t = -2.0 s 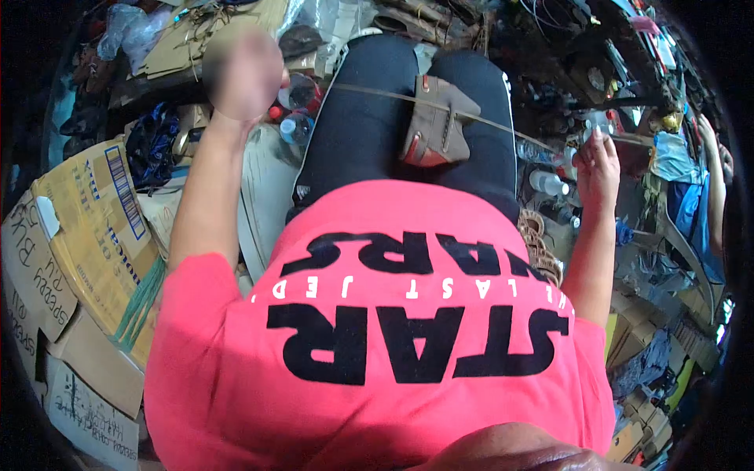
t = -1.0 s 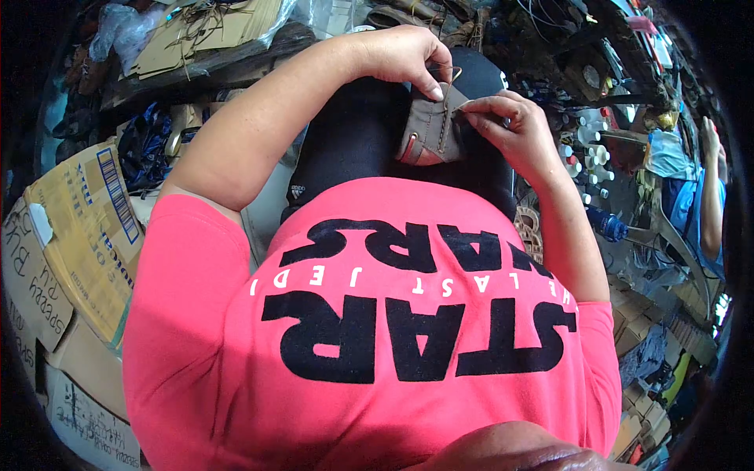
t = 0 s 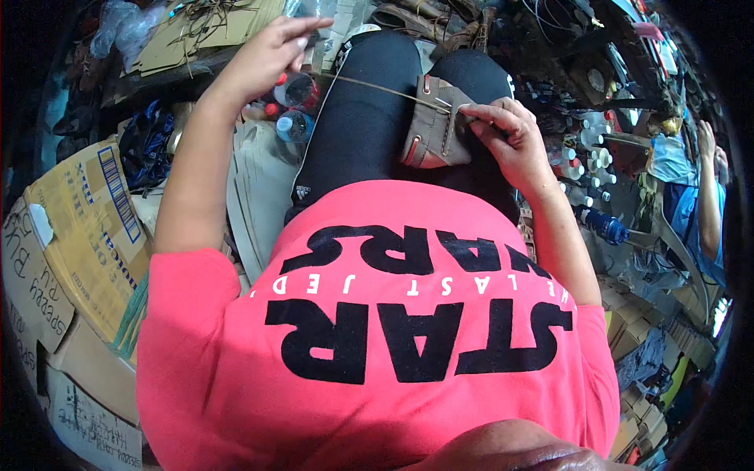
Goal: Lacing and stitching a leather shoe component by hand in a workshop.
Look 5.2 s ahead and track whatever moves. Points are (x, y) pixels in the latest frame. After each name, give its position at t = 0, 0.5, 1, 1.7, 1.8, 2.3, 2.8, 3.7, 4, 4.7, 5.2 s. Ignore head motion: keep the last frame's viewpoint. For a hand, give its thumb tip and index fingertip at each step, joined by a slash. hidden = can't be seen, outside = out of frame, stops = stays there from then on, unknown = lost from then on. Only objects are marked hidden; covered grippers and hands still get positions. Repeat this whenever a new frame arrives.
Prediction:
tan stitching cord with needles: (406, 97) (443, 100) (445, 102) (448, 104) (449, 106) (455, 106) (444, 102) (446, 105) (445, 110) (451, 105) (445, 102)
left hand: (304, 44)/(331, 25) (421, 93)/(431, 90) (424, 99)/(435, 97) (412, 95)/(429, 91) (417, 98)/(429, 94) (429, 104)/(440, 99) (436, 87)/(452, 79) (416, 96)/(428, 87) (422, 108)/(429, 99) (430, 101)/(431, 94) (312, 66)/(315, 64)
right hand: (473, 129)/(467, 115) (491, 126)/(465, 109) (480, 127)/(462, 109) (485, 109)/(487, 101) (486, 106)/(491, 99) (479, 126)/(476, 112) (469, 123)/(466, 107) (469, 122)/(465, 104) (459, 121)/(459, 106) (471, 114)/(473, 112) (529, 128)/(528, 126)

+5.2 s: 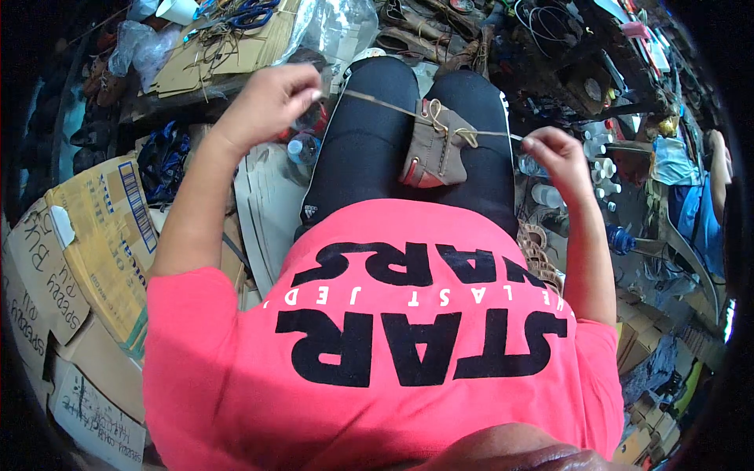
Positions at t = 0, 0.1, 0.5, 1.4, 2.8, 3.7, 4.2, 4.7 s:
brown leather shoe upper: (437, 146) (434, 146) (435, 142) (436, 164) (430, 160) stops
tan stitching cord with needles: (441, 122) (437, 121) (423, 113) (428, 147) (432, 144) stops
left hand: (316, 93)/(318, 91) (347, 65)/(348, 71) (240, 52)/(239, 56) (431, 139)/(439, 125) (426, 102)/(444, 96) (416, 128)/(426, 129) (416, 129)/(433, 128) (419, 140)/(432, 130)
right hand: (525, 142)/(524, 141) (535, 103)/(521, 103) (599, 131)/(588, 134) (492, 172)/(493, 163) (465, 156)/(465, 144) (479, 151)/(462, 141) (468, 149)/(457, 138) (462, 153)/(460, 135)

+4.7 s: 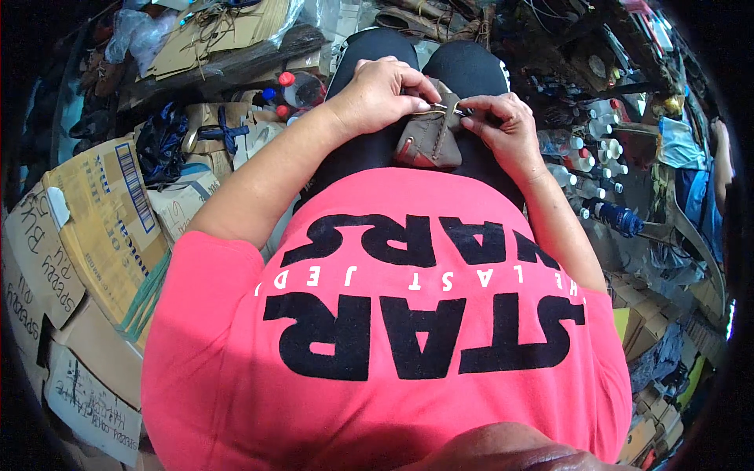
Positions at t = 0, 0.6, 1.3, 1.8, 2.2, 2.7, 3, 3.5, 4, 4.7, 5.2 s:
tan stitching cord with needles: (438, 113) (453, 108) (445, 108) (466, 108) (463, 106) (432, 101) (407, 73) (420, 90) (430, 107) (435, 112) (442, 109)
left hand: (421, 109)/(434, 99) (414, 100)/(409, 92) (418, 99)/(422, 97) (415, 97)/(423, 92) (423, 94)/(428, 91) (339, 85)/(351, 75) (297, 18)/(306, 29) (333, 24)/(338, 38) (444, 101)/(443, 92) stops
right hand: (466, 123)/(463, 105) (482, 118)/(489, 113) (469, 116)/(468, 108) (551, 84)/(547, 79) (481, 111)/(480, 109) (514, 126)/(511, 122) (562, 69)/(548, 65) (568, 105)/(562, 103) (485, 116)/(481, 106) (478, 117)/(471, 106) (468, 121)/(465, 107)

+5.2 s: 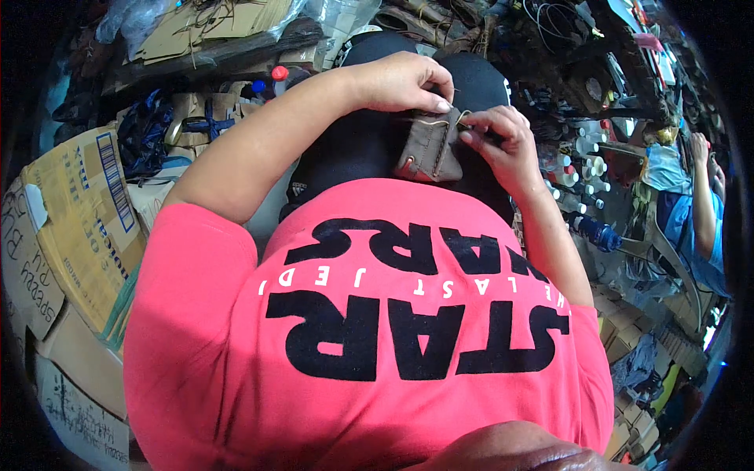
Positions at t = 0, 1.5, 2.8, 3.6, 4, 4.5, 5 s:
left hand: (440, 114)/(439, 106) (418, 106)/(428, 103) (420, 104)/(434, 104) (420, 117)/(436, 107) (426, 112)/(434, 104) (419, 113)/(416, 105) (391, 103)/(402, 106)
right hand: (465, 135)/(463, 121) (478, 134)/(461, 122) (493, 131)/(492, 121) (464, 134)/(461, 119) (453, 123)/(453, 114) (476, 136)/(482, 128) (488, 138)/(484, 136)

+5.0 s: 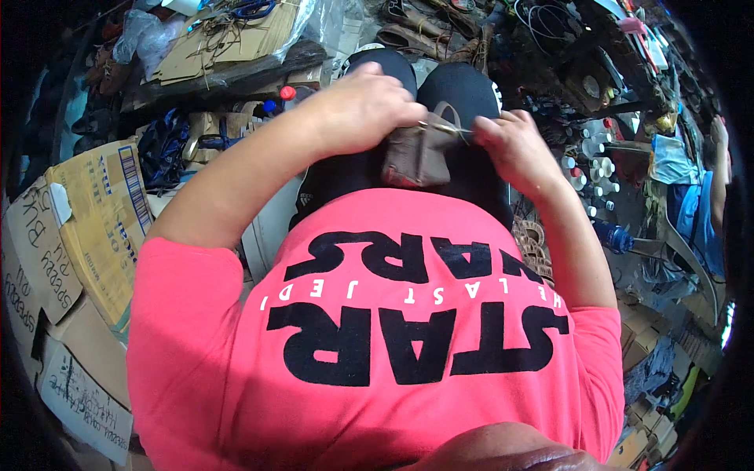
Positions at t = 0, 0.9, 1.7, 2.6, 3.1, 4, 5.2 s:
tan stitching cord with needles: (443, 124) (447, 123) (404, 113) (453, 132) (486, 144) (456, 140) (456, 140)
left hand: (387, 115)/(398, 117) (418, 116)/(426, 112) (344, 23)/(355, 55) (418, 128)/(437, 117) (425, 141)/(431, 125) (430, 139)/(434, 129) (431, 139)/(435, 129)
right hand: (485, 143)/(481, 142) (463, 128)/(459, 123) (535, 78)/(519, 93) (465, 148)/(454, 123) (542, 121)/(534, 99) (471, 151)/(468, 141) (473, 148)/(467, 140)

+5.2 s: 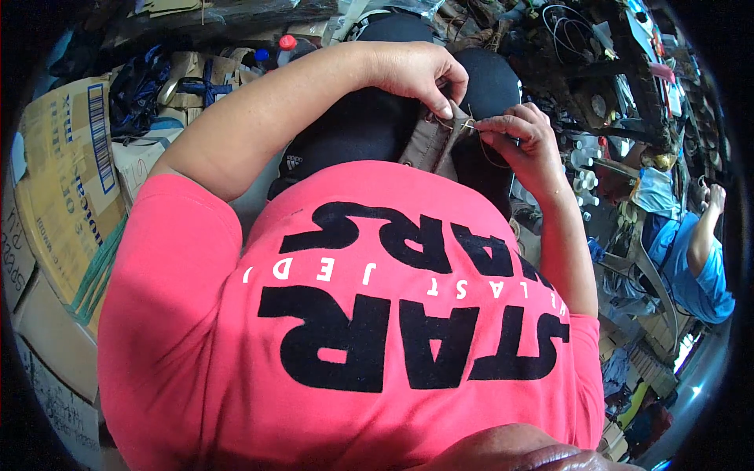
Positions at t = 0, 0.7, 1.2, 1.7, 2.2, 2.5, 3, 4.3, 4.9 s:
tan stitching cord with needles: (470, 126) (464, 123) (466, 127) (445, 119) (448, 123) (449, 123) (453, 124) stops
left hand: (444, 119)/(449, 109) (444, 120)/(450, 110) (441, 122)/(451, 109) (411, 98)/(436, 94) (422, 115)/(436, 111) (423, 113)/(437, 111) (425, 121)/(435, 119) (417, 114)/(415, 108) (425, 121)/(421, 118)
right hand: (486, 137)/(482, 128) (466, 135)/(473, 127) (473, 136)/(473, 127) (472, 149)/(467, 131) (481, 132)/(465, 125) (479, 132)/(465, 124) (476, 137)/(463, 125) (479, 134)/(484, 127) (466, 132)/(473, 131)

